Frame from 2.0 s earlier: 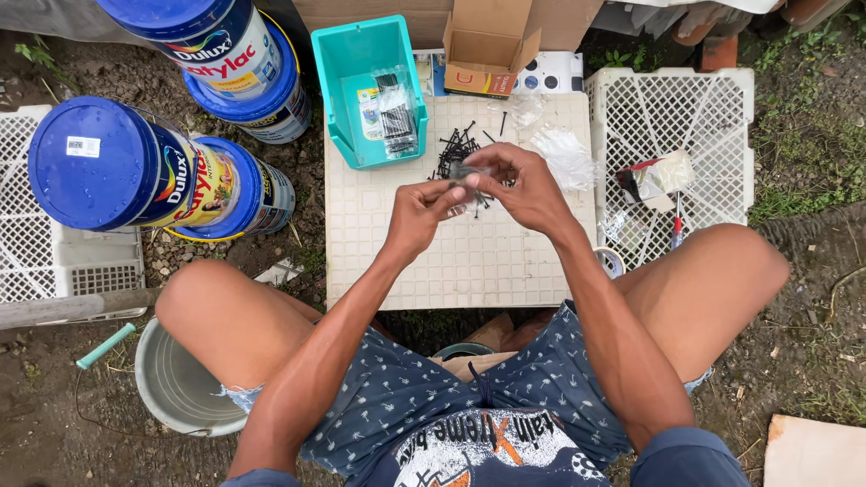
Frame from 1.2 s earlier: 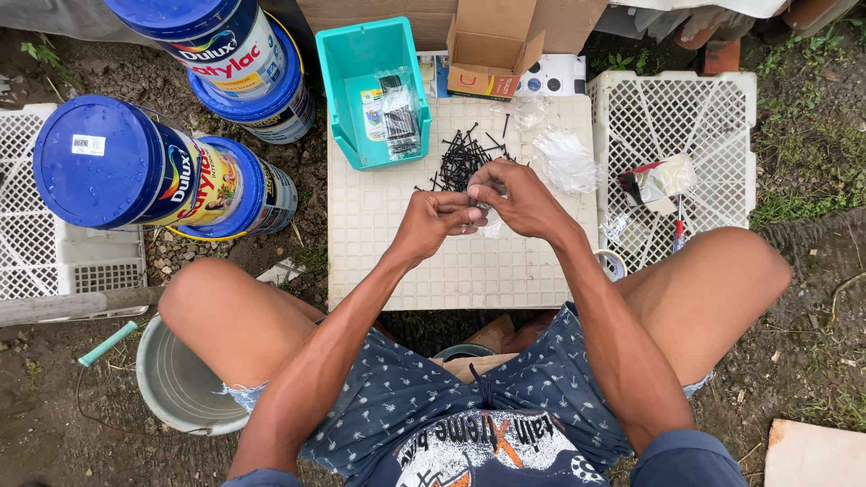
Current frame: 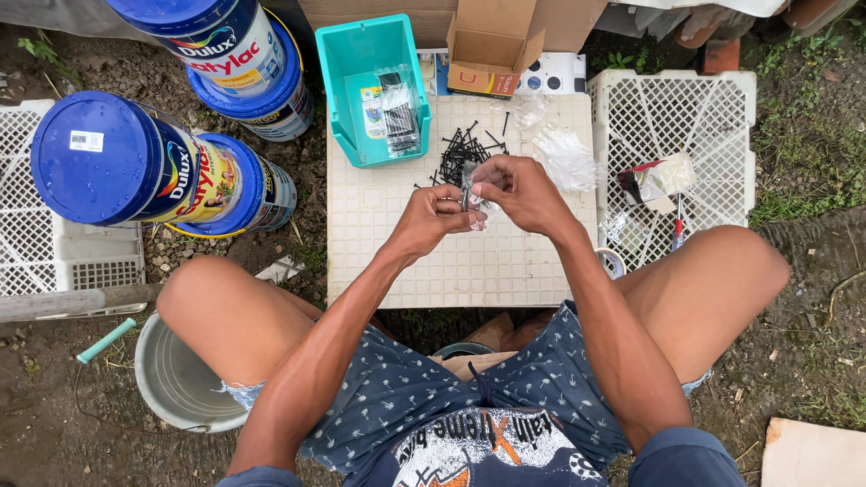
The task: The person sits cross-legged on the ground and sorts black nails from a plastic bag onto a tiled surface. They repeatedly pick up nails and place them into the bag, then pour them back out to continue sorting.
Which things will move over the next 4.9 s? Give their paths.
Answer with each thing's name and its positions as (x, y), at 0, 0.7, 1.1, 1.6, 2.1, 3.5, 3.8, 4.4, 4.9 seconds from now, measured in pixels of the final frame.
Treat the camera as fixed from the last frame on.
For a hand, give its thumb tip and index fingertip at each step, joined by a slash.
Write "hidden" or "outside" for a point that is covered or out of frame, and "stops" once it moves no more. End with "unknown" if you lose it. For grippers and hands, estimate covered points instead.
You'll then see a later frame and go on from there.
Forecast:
small clear plastic bag of nails: (472, 198) (461, 175) (463, 176) (468, 180) (467, 179) (477, 198) (473, 194) (477, 202) (477, 212)
black nail: hidden hidden hidden (496, 142) (486, 157) hidden hidden hidden hidden
left hand: (480, 218)/(479, 204) (461, 190)/(460, 173) (464, 188)/(464, 177) (465, 191)/(464, 176) (462, 189)/(462, 173) (474, 194)/(481, 191) (473, 195)/(478, 188) (478, 199)/(483, 192) (484, 206)/(487, 199)
right hand: (475, 189)/(474, 180) (484, 185)/(484, 185) (483, 209)/(486, 191) (504, 143)/(507, 135) (493, 151)/(492, 150) (471, 191)/(475, 147) (473, 190)/(479, 147) (479, 191)/(474, 153) (475, 194)/(471, 163)

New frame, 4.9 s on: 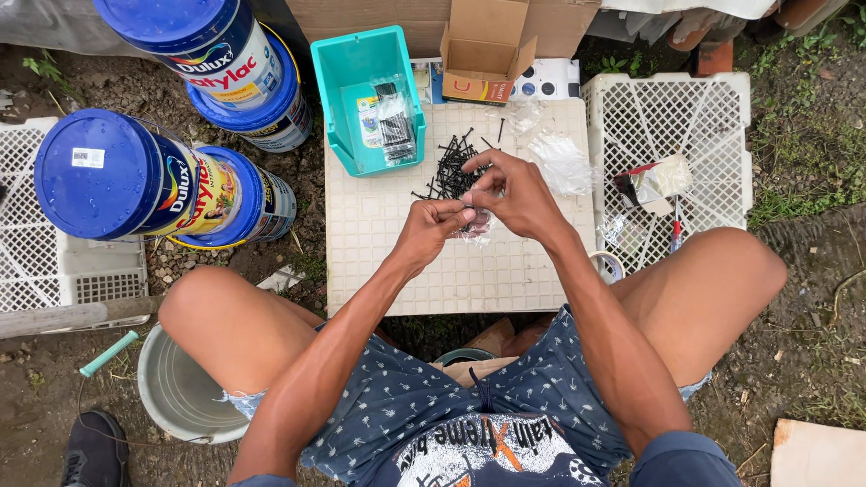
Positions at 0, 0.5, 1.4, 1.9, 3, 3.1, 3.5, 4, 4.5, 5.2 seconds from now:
small clear plastic bag of nails: (472, 218) (472, 221) (442, 197) (434, 183) (460, 193) (461, 192) (463, 195) (465, 201) (461, 200) (447, 192)
left hand: (479, 212)/(482, 205) (479, 219)/(480, 205) (448, 194)/(449, 189) (432, 183)/(439, 175) (456, 200)/(456, 187) (456, 201)/(457, 186) (457, 204)/(460, 190) (465, 208)/(467, 194) (463, 201)/(469, 191) (441, 191)/(447, 176)
right hand: (469, 200)/(464, 170) (465, 203)/(465, 180) (486, 209)/(491, 203) (487, 208)/(488, 204) (488, 173)/(480, 172) (487, 171)/(480, 169) (487, 172)/(484, 171) (477, 191)/(475, 183) (475, 168)/(475, 163) (459, 207)/(463, 182)

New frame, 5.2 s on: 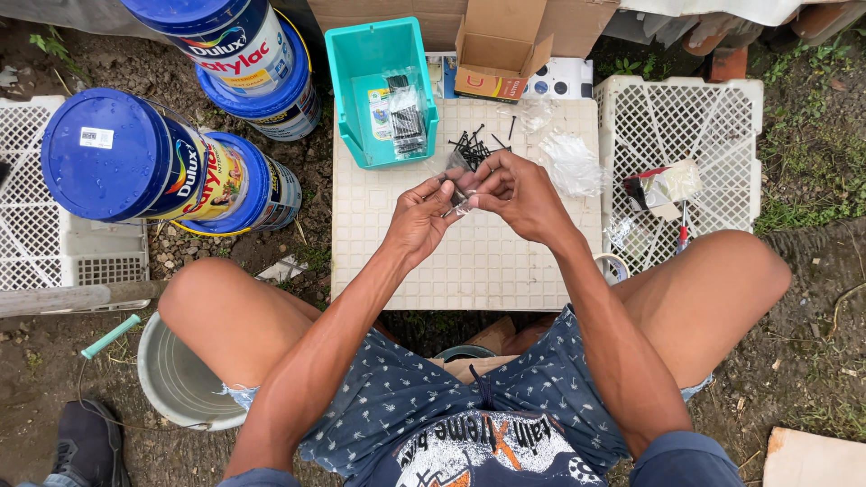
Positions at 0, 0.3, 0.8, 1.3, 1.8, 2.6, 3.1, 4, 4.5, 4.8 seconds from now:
small clear plastic bag of nails: (459, 187) (460, 185) (460, 181) (462, 184) (458, 184) (410, 186) (428, 194) (454, 192) (456, 195) (450, 190)
left hand: (453, 185)/(459, 170) (456, 187)/(461, 171) (456, 186)/(460, 169) (457, 185)/(460, 171) (458, 188)/(458, 173) (404, 176)/(404, 163) (426, 192)/(425, 179) (452, 204)/(451, 189) stops
right hand: (470, 202)/(475, 177) (477, 204)/(474, 179) (475, 208)/(476, 179) (472, 208)/(478, 181) (471, 202)/(474, 175) (445, 194)/(439, 182) (447, 222)/(448, 218) (469, 162)/(469, 159) (462, 174)/(456, 173) (460, 183)/(462, 158)

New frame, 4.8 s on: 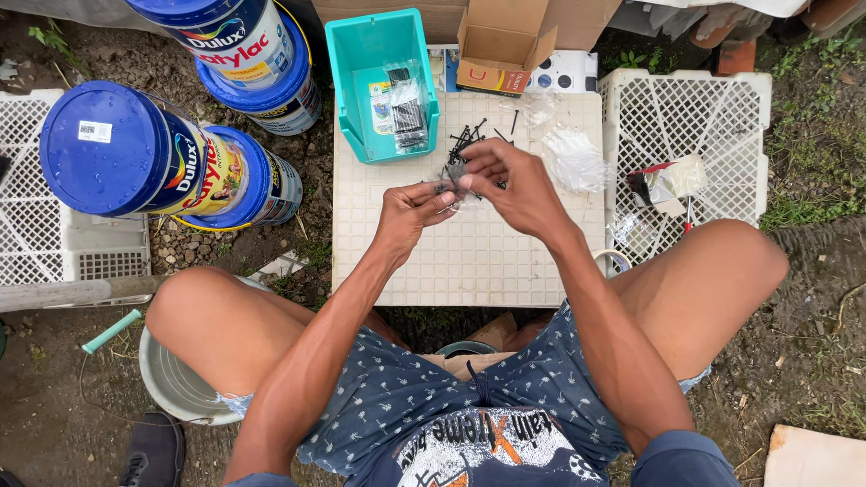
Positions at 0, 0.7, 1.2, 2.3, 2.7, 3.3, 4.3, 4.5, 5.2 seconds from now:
small clear plastic bag of nails: (452, 187) (452, 192) (451, 194) (446, 186) (453, 199) (454, 204) (442, 187) (444, 188) (453, 186)
right hand: (462, 180)/(464, 154) (453, 194)/(453, 158) (452, 187)/(451, 150) (456, 199)/(450, 166) (453, 182)/(453, 174) (446, 182)/(441, 183) (482, 201)/(483, 195) (481, 200)/(483, 198) (480, 151)/(472, 144)

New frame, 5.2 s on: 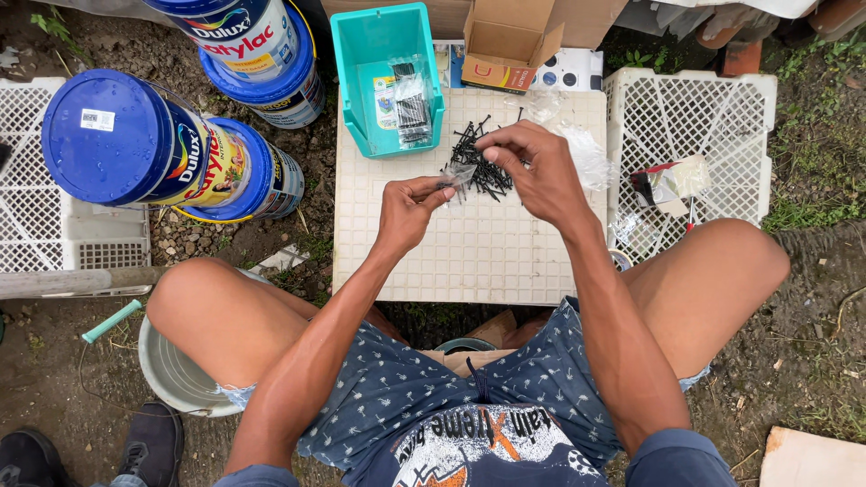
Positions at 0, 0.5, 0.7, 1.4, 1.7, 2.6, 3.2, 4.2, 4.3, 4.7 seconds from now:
left hand: (454, 191)/(453, 178) (455, 192)/(457, 181) (458, 191)/(457, 179) (440, 179)/(440, 171) (447, 181)/(446, 174) (444, 177)/(439, 169) (456, 184)/(449, 176) (452, 188)/(451, 177) stops
right hand: (484, 145)/(477, 139) (467, 172)/(468, 160) (464, 165)/(464, 159) (462, 185)/(459, 155) (461, 187)/(456, 150) (469, 191)/(470, 185) (461, 199)/(466, 187) (489, 156)/(473, 152) (486, 163)/(471, 162) (478, 171)/(471, 165)

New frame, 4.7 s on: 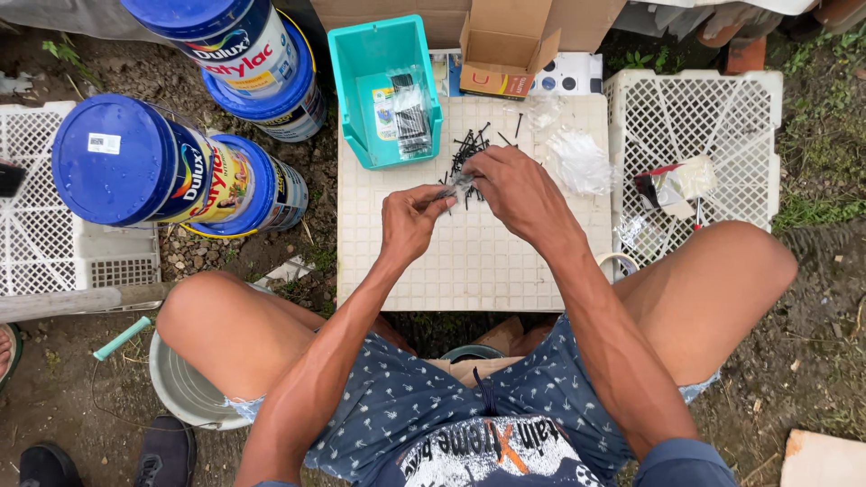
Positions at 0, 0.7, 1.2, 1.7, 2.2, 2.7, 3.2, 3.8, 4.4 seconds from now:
left hand: (452, 201)/(453, 191) (456, 197)/(453, 186) (456, 196)/(452, 183) (457, 197)/(453, 184) (457, 195)/(455, 182) (459, 197)/(456, 183) (465, 197)/(464, 182) (472, 202)/(472, 189) (453, 184)/(450, 172)
right hand: (476, 181)/(470, 175) (469, 186)/(455, 153) (468, 191)/(460, 162) (468, 196)/(462, 172) (460, 200)/(458, 165) (453, 193)/(450, 180) (466, 183)/(463, 174) (479, 189)/(459, 145) (471, 197)/(462, 155)

